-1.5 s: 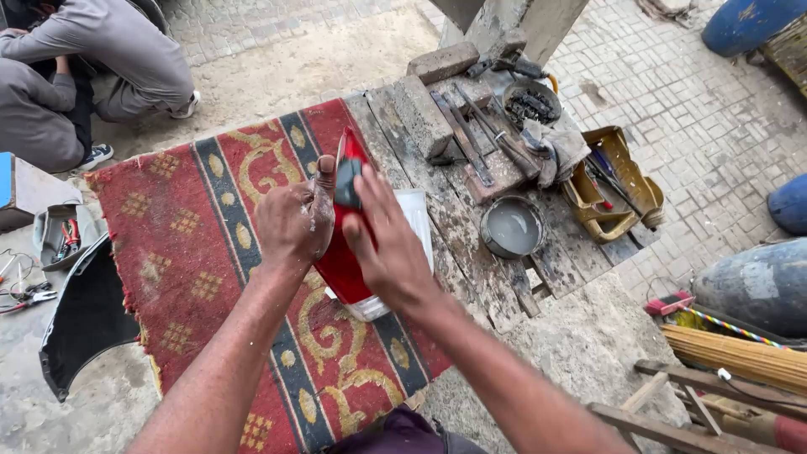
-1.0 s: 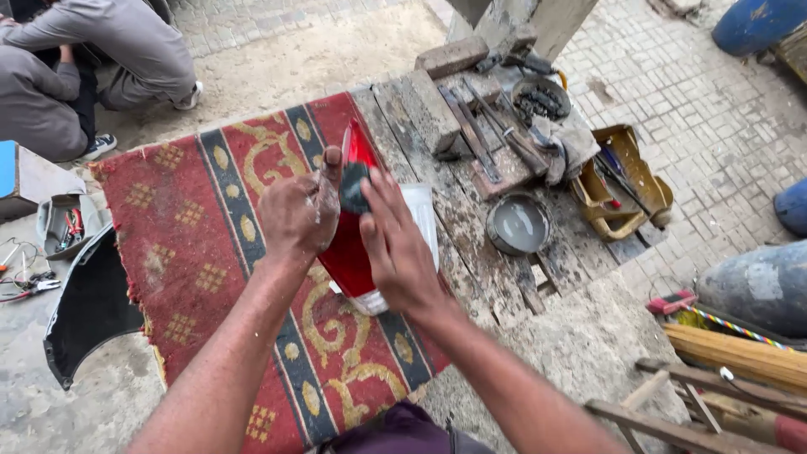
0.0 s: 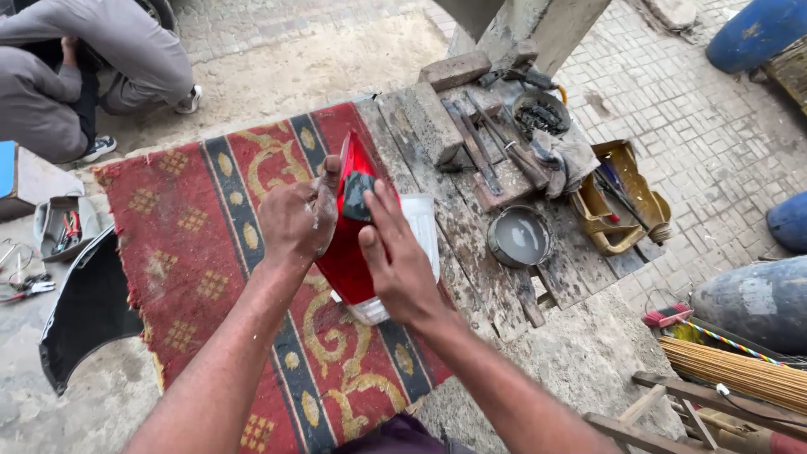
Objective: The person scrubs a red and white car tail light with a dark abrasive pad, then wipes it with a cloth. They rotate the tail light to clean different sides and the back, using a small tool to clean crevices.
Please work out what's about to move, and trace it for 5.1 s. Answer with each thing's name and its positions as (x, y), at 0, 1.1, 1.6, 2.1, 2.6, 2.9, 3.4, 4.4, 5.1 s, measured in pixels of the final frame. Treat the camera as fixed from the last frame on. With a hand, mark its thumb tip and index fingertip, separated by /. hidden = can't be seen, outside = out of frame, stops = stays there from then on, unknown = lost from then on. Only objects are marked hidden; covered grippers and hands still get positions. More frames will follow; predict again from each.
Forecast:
dark abrasive pad: (359, 197) (358, 194) (359, 155) (351, 204) (354, 179) (354, 194) (356, 155) (404, 225) (403, 192)
right hand: (365, 227)/(367, 190) (352, 222)/(366, 182) (357, 178)/(372, 145) (342, 241)/(356, 195) (352, 208)/(358, 174) (355, 226)/(362, 190) (359, 173)/(366, 149) (398, 262)/(406, 228) (415, 199)/(401, 191)

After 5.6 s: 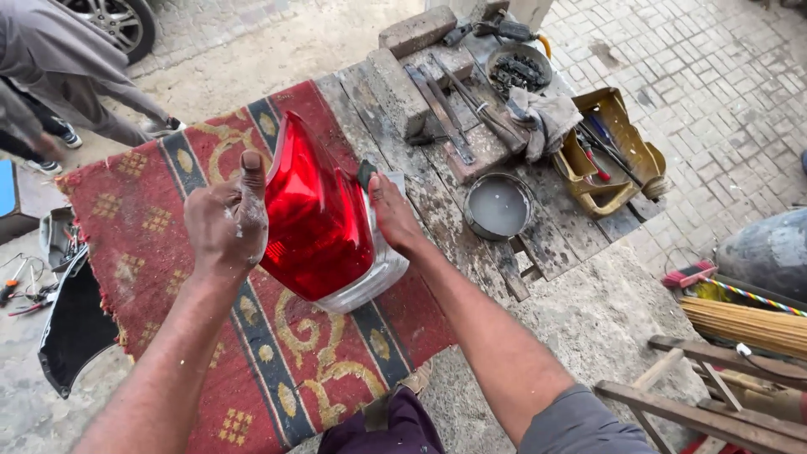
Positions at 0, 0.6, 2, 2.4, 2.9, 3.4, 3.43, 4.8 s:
red and white car tail light: (328, 223) (319, 223) (319, 197) (319, 209) (317, 199) (323, 201) (327, 201) (344, 186)
dark abrasive pad: (367, 177) (292, 191) (316, 201) (293, 199) (344, 176) (325, 236) (312, 233) (294, 223)
left hand: (255, 161)/(241, 227) (251, 157)/(264, 212) (279, 158)/(270, 179) (284, 154)/(287, 179) (287, 148)/(274, 171) (297, 148)/(277, 172) (299, 147)/(279, 172) (314, 150)/(315, 157)
right hand: (370, 176)/(372, 173) (283, 237)/(304, 187) (297, 227)/(322, 198) (273, 251)/(298, 186) (315, 222)/(359, 174) (303, 303)/(321, 242) (298, 292)/(309, 241) (308, 248)/(290, 225)

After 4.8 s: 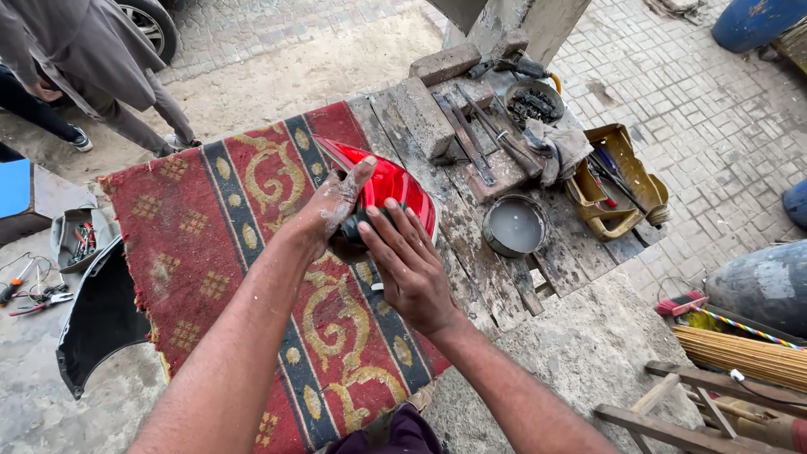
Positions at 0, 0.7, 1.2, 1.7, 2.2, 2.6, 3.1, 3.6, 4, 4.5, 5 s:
red and white car tail light: (386, 198) (392, 191) (397, 191) (397, 188) (403, 184) (401, 183) (404, 180) (409, 183) (413, 181) (403, 185) (403, 185)
dark abrasive pad: (359, 227) (375, 210) (407, 207) (410, 214) (387, 216) (387, 204) (415, 212) (413, 201) (398, 182) (394, 206) (401, 193)
left hand: (365, 164)/(357, 171) (394, 151)/(358, 174) (414, 138)/(363, 164) (416, 139)/(366, 162) (405, 141)/(368, 165) (408, 144)/(365, 167) (411, 140)/(369, 159) (419, 147)/(369, 168) (409, 144)/(380, 170) (403, 144)/(381, 173) (401, 145)/(375, 172)
right hand: (368, 250)/(358, 228) (379, 232)/(373, 207) (407, 223)/(404, 207) (407, 225)/(408, 208) (377, 239)/(377, 213) (379, 245)/(365, 216) (395, 256)/(402, 220) (387, 246)/(408, 204) (371, 242)/(386, 191) (371, 263)/(386, 213) (386, 259)/(395, 195)

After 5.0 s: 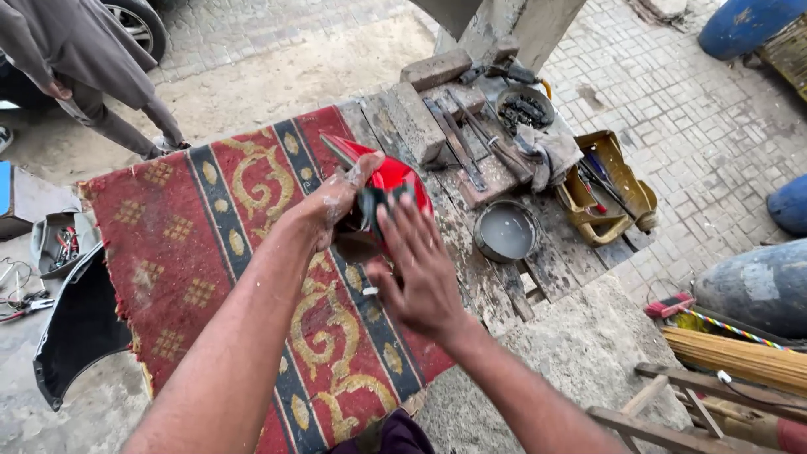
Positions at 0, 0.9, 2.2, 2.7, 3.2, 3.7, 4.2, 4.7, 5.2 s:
dark abrasive pad: (385, 206) (451, 241) (381, 172) (364, 173) (387, 230) (400, 186) (410, 221) (421, 255) (405, 237)
left hand: (384, 156)/(359, 183) (409, 141)/(367, 170) (379, 153)/(374, 157) (359, 175)/(364, 174) (342, 137)/(357, 166) (354, 138)/(365, 174) (352, 136)/(366, 174) (362, 139)/(370, 175) (359, 136)/(367, 167)
right hand: (368, 274)/(378, 207) (440, 278)/(458, 239) (378, 190)/(379, 153) (375, 193)/(368, 162) (384, 271)/(378, 231) (387, 199)/(406, 166) (390, 248)/(426, 195) (428, 278)/(426, 240) (410, 245)/(417, 217)

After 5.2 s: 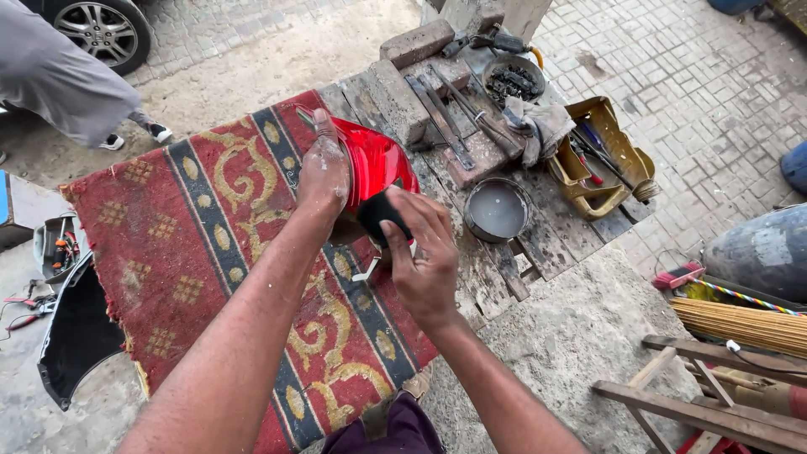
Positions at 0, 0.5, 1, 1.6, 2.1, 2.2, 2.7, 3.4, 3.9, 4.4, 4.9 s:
red and white car tail light: (371, 177) (371, 178) (373, 180) (374, 190) (358, 195) (351, 189) (352, 187) (352, 185) (355, 187) stops
dark abrasive pad: (380, 216) (400, 230) (410, 240) (433, 241) (421, 193) (391, 196) (374, 179) (351, 202) (377, 212) (395, 170) (392, 159)
left hand: (321, 110)/(342, 145) (326, 106)/(341, 146) (327, 109)/(346, 146) (321, 116)/(344, 150) (312, 132)/(338, 163) (312, 134)/(337, 167) (311, 124)/(356, 171) (303, 122)/(334, 162) (310, 128)/(348, 169) (308, 125)/(345, 169) (328, 128)/(345, 162)
right hand: (385, 223)/(390, 194) (393, 224)/(411, 222) (404, 242)/(425, 243) (435, 245)/(458, 258) (406, 199)/(422, 197) (374, 205)/(381, 194) (358, 228)/(371, 175) (324, 265)/(338, 199) (350, 256)/(385, 193) (386, 180)/(401, 153) (407, 196)/(408, 171)

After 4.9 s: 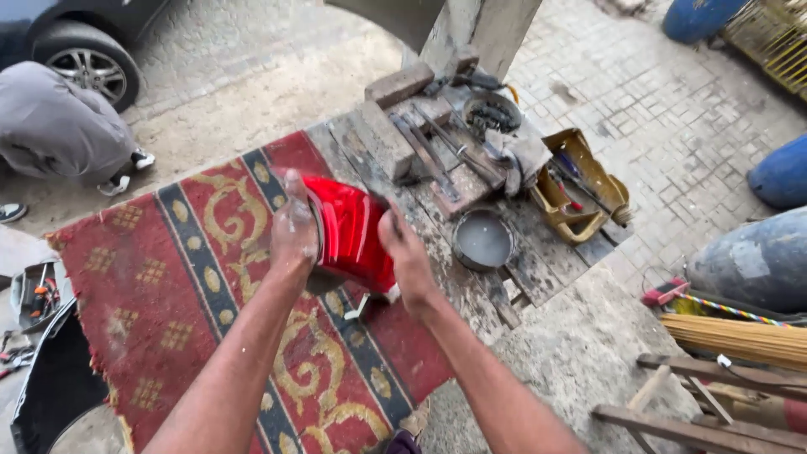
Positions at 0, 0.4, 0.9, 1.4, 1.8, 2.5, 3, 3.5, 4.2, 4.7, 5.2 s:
red and white car tail light: (349, 232) (352, 224) (333, 231) (344, 231) (346, 228) (345, 230) (345, 230) (333, 268) (323, 268) (324, 263) (325, 257)
dark abrasive pad: (378, 202) (329, 223) (342, 234) (367, 204) (381, 245) (392, 221) (395, 276) (364, 207) (304, 165) (330, 214) (356, 261)
left hand: (316, 176)/(333, 206) (304, 166)/(337, 200) (289, 179)/(338, 214) (300, 174)/(337, 209) (300, 175)/(338, 211) (306, 169)/(333, 203) (353, 228)/(331, 224) (338, 271)/(330, 251) (287, 187)/(308, 255) (305, 195)/(304, 254) (315, 214)/(307, 246)
right hand: (394, 237)/(395, 211) (298, 276)/(317, 215) (330, 285)/(338, 223) (356, 214)/(375, 182) (356, 275)/(390, 224) (387, 255)/(392, 225) (405, 276)/(400, 269) (363, 247)/(357, 230) (297, 190)/(311, 167) (333, 202)/(325, 195) (343, 277)/(357, 249)

